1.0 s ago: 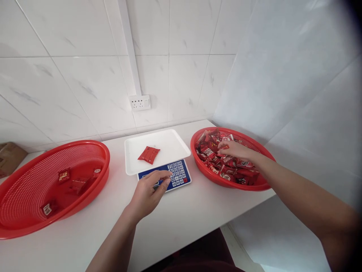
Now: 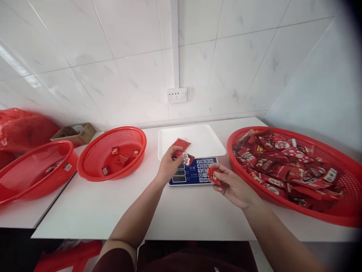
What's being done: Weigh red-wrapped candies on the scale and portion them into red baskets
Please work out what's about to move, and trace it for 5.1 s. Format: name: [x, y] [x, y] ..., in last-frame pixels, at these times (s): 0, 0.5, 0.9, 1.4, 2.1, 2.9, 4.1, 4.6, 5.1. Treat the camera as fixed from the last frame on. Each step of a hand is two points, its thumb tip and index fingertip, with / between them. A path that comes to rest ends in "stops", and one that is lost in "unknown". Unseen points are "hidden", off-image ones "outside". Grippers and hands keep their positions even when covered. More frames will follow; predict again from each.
red packet with white label: [186, 159] [170, 154] stops
small bright red candy with yellow lettering: [212, 173] [209, 186] [205, 195] [199, 193] [199, 195] stops
small dark red candy: hidden [212, 195] [205, 207] [193, 209] [194, 210] [197, 211] stops
red packet with gold label: hidden hidden hidden hidden [307, 169] hidden [190, 150] stops
left hand: [185, 155]/[183, 149] [203, 184]/[201, 172] [207, 197]/[208, 195] [199, 191]/[201, 199] [198, 193]/[201, 200] [198, 193]/[201, 200] [201, 196]/[203, 203] stops
right hand: [213, 171]/[211, 167] [208, 186]/[202, 180] [206, 201]/[196, 185] [253, 179]/[241, 164] [302, 161]/[300, 159] unknown

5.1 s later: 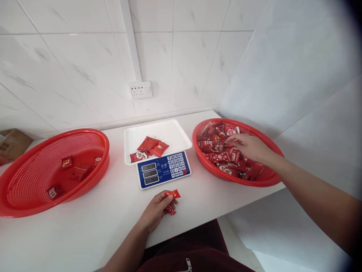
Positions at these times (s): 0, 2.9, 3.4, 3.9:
right hand: [232, 143]/[226, 143] [203, 152]/[203, 153] unknown

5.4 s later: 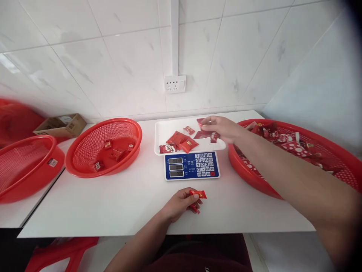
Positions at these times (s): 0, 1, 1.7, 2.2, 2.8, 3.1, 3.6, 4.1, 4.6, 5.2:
small bright red candy with yellow lettering: [199, 194] [192, 189] [188, 177] [186, 172] [188, 186] [189, 192] [191, 204] [198, 207] [208, 188] hidden
small dark red candy: [194, 207] [189, 206] [187, 195] [191, 184] [190, 198] [176, 165] [181, 174] [187, 184] [192, 194] hidden
red packet with round white logo: [203, 133] [195, 136] stops
red candy with gold pattern: [204, 123] [211, 193] [210, 193] [210, 191] [198, 188] [183, 151] [181, 137] stops
dark red candy with white lettering: [214, 137] [227, 212] [225, 211] [226, 210] [219, 211] [221, 215] [217, 218] [219, 213] [221, 208] [220, 210]
left hand: [200, 194]/[201, 198] [193, 188]/[195, 191] [187, 178]/[188, 179] [182, 171]/[187, 173] [199, 185]/[192, 190] [180, 150]/[179, 156] [195, 206]/[195, 201] [202, 210]/[198, 204] [198, 197]/[195, 188] [208, 202]/[216, 188]
right hand: [202, 128]/[204, 123] [211, 192]/[206, 181] [212, 191]/[205, 185] [213, 191]/[206, 183] [203, 192]/[196, 184] [203, 192]/[197, 184] [202, 199]/[195, 192] [199, 206]/[195, 198] [209, 187]/[206, 188] [209, 189]/[203, 183]

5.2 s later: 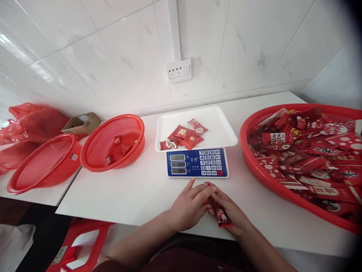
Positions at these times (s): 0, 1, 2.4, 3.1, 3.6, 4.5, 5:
small bright red candy with yellow lettering: hidden [210, 192] [185, 183] [191, 202] [212, 193] stops
red candy with gold pattern: [182, 131] [235, 119] hidden hidden hidden hidden hidden
dark red candy with white lettering: [221, 215] [222, 219] [217, 194] [221, 210] [223, 220] stops
left hand: [208, 205]/[217, 191] [226, 126]/[236, 102] [180, 180]/[179, 176] [186, 200]/[187, 196] [187, 204]/[188, 193] unknown
right hand: [209, 191]/[204, 184] [207, 192]/[202, 184] [201, 170]/[200, 164] [195, 203]/[192, 189] [207, 196]/[207, 189] stops

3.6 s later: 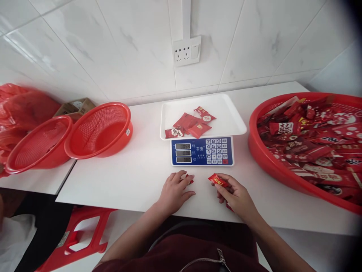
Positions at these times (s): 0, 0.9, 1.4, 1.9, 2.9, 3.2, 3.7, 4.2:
right hand: [214, 184]/[212, 177] [214, 185]/[212, 178] [214, 185]/[212, 178] [213, 184]/[211, 178] [215, 185]/[211, 179] [215, 185]/[209, 179] [215, 189]/[213, 186] [211, 185]/[212, 185]

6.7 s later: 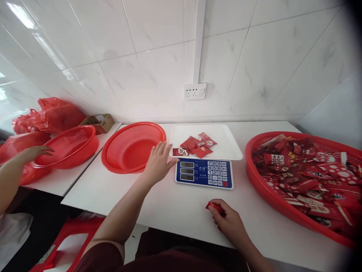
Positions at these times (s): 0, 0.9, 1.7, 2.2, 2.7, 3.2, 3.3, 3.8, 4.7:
plain red square packet: [190, 144] [193, 141] [139, 151] [139, 151] [139, 151] hidden hidden hidden hidden
small bright red candy with yellow lettering: [213, 206] [213, 210] [213, 210] [214, 209] [214, 210] [214, 206] [214, 199] [199, 136] [193, 135]
red packet with gold label: [202, 151] [202, 151] [202, 151] [212, 145] [185, 131] hidden hidden hidden hidden
red packet with round white logo: [210, 143] [210, 143] [210, 143] [199, 134] [188, 126] [153, 143] [151, 142] stops
dark red candy with white lettering: hidden hidden hidden hidden hidden hidden [226, 223] [194, 149] [194, 149]
left hand: [178, 160]/[173, 146] [197, 143]/[194, 135] [184, 138]/[179, 129] [219, 148]/[215, 142] [192, 126]/[189, 126] [159, 145]/[155, 141] [160, 156]/[158, 146] [151, 161]/[152, 153] [218, 213]/[224, 214]
right hand: [210, 206]/[209, 207] [212, 207]/[209, 211] [211, 206]/[209, 209] [213, 207]/[210, 210] [213, 207]/[210, 210] [212, 203]/[210, 206] [212, 195]/[211, 199] [201, 134]/[199, 132] [270, 183]/[262, 164]

